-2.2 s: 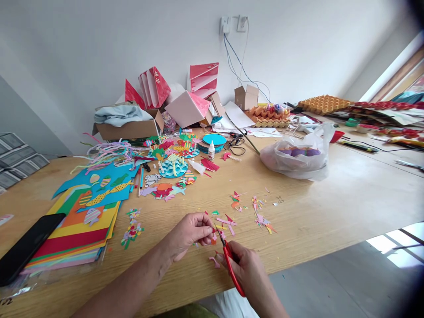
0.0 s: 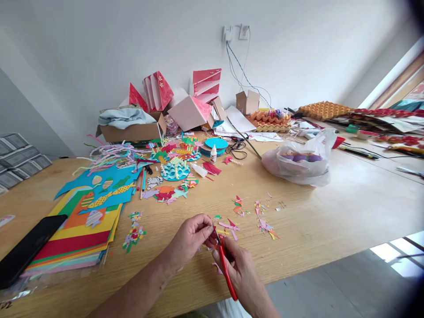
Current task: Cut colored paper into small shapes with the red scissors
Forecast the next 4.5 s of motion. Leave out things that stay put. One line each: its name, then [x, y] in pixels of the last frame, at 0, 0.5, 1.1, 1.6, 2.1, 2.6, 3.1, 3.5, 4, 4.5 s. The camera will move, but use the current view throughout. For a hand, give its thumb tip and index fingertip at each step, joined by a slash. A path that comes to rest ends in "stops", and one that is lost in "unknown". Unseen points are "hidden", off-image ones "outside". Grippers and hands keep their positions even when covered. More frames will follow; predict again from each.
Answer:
red-handled scissors: [224, 264] [225, 265] [229, 248] [232, 232] [228, 234] [220, 258] [221, 258] [222, 258] [223, 258] [224, 234]
right hand: [213, 251]/[218, 261] [212, 256]/[224, 267] [216, 247]/[223, 251] [217, 230]/[223, 233] [216, 231]/[221, 236] [209, 246]/[211, 253] [210, 247]/[213, 255] [210, 248]/[218, 262] [212, 251]/[223, 264] [214, 234]/[218, 236]

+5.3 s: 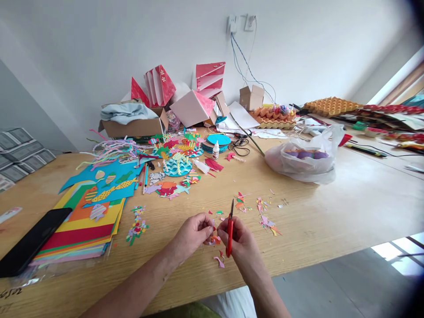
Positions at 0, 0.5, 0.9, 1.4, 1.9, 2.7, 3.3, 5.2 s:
red-handled scissors: [231, 230] [231, 229] [228, 230] [218, 254] [219, 253] [227, 248] [248, 242] hidden
small red paper piece: [215, 229] [217, 228] [215, 228] [208, 223] [209, 224] [203, 223] [138, 224] hidden
left hand: [217, 230]/[214, 231] [220, 230]/[216, 231] [218, 225]/[214, 229] [210, 221]/[210, 223] [211, 223]/[210, 225] [205, 221]/[203, 223] [138, 227]/[135, 230] unknown
right hand: [217, 229]/[222, 231] [218, 228]/[224, 230] [215, 227]/[221, 231] [209, 243]/[217, 251] [209, 243]/[220, 254] [216, 238]/[226, 252] [237, 237]/[243, 247] unknown

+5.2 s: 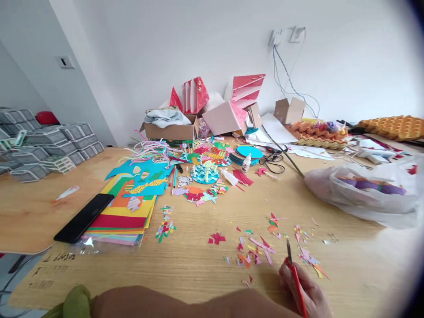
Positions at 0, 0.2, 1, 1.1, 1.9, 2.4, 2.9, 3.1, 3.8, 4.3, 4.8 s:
red-handled scissors: hidden [296, 283] [297, 283] [297, 284] [261, 282] [258, 278] [258, 277] [258, 278] [260, 283] [273, 257] [274, 250]
small red paper piece: [211, 240] [212, 239] [214, 234] [214, 234] [230, 233] [245, 239] [246, 243] [246, 244] [245, 241] [246, 247] [249, 248]

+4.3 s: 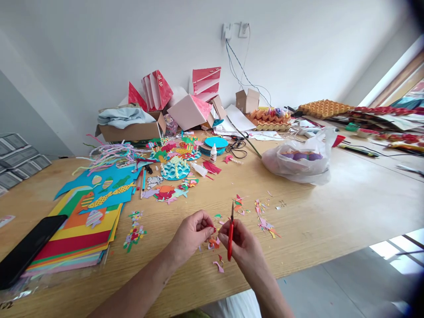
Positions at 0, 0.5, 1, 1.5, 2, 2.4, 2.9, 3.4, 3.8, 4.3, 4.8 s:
red-handled scissors: [231, 233] [231, 227] [228, 248] [225, 262] [226, 261] [227, 256] [223, 257] [225, 257] [225, 255] [229, 233] [228, 231]
left hand: [215, 230]/[212, 229] [218, 234]/[217, 227] [216, 224]/[213, 229] [219, 230]/[216, 234] [217, 228]/[215, 231] [216, 224]/[212, 227] [217, 225]/[215, 229] [216, 225]/[214, 228] [214, 224]/[210, 227] [219, 230]/[215, 233] [220, 236]/[215, 238]
right hand: [219, 234]/[224, 235] [218, 227]/[223, 227] [218, 235]/[222, 245] [214, 248]/[223, 259] [214, 249]/[227, 263] [216, 246]/[227, 259] [212, 246]/[220, 253] [214, 246]/[227, 258] [214, 248]/[228, 261] [215, 232]/[221, 232] [218, 230]/[220, 231]

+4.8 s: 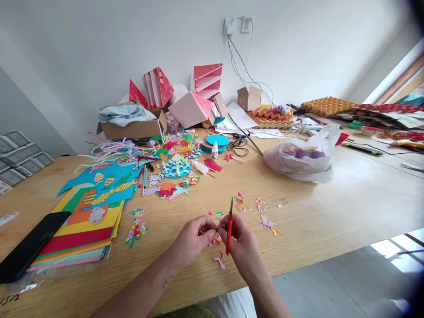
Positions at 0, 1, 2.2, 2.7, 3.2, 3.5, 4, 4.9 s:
red-handled scissors: [229, 228] [226, 231] [226, 260] [226, 259] [230, 253] [239, 244] [240, 245] [238, 254]
small red paper piece: [217, 230] [214, 225] [213, 228] [211, 228] [199, 225] [149, 224] [135, 230] hidden
left hand: [221, 233]/[217, 235] [216, 225]/[212, 229] [219, 230]/[214, 231] [215, 228]/[211, 229] [198, 225]/[196, 226] [147, 224]/[148, 228] [131, 233]/[132, 237] [190, 231]/[193, 228]
right hand: [219, 226]/[222, 228] [217, 227]/[220, 232] [216, 251]/[230, 261] [217, 250]/[231, 262] [220, 242]/[231, 254] [233, 235]/[238, 244] [233, 237]/[236, 243] [232, 246]/[238, 255]

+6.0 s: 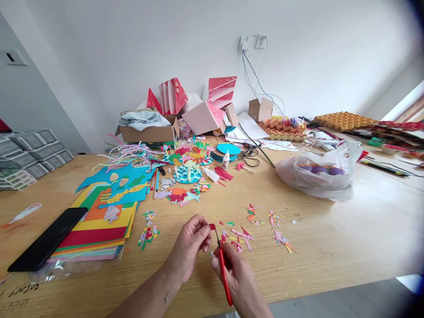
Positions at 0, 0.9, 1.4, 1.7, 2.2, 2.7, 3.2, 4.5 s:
red-handled scissors: [223, 269] [213, 271] [225, 239] [232, 238] [234, 268] [232, 267] [233, 269] [234, 270]
small red paper scrap: [212, 227] [203, 234] [213, 241] [219, 240] [221, 232] [223, 235] stops
left hand: [213, 227]/[209, 230] [202, 236]/[199, 238] [216, 241]/[212, 244] [223, 239]/[218, 243] [224, 231]/[222, 234] [227, 234]/[225, 237] [225, 235]/[222, 238] [229, 237]/[225, 238]
right hand: [211, 259]/[218, 265] [203, 257]/[212, 274] [214, 241]/[218, 238] [221, 235]/[224, 235] [224, 254]/[230, 265] [223, 252]/[229, 263] [222, 257]/[234, 270] [226, 257]/[235, 267]

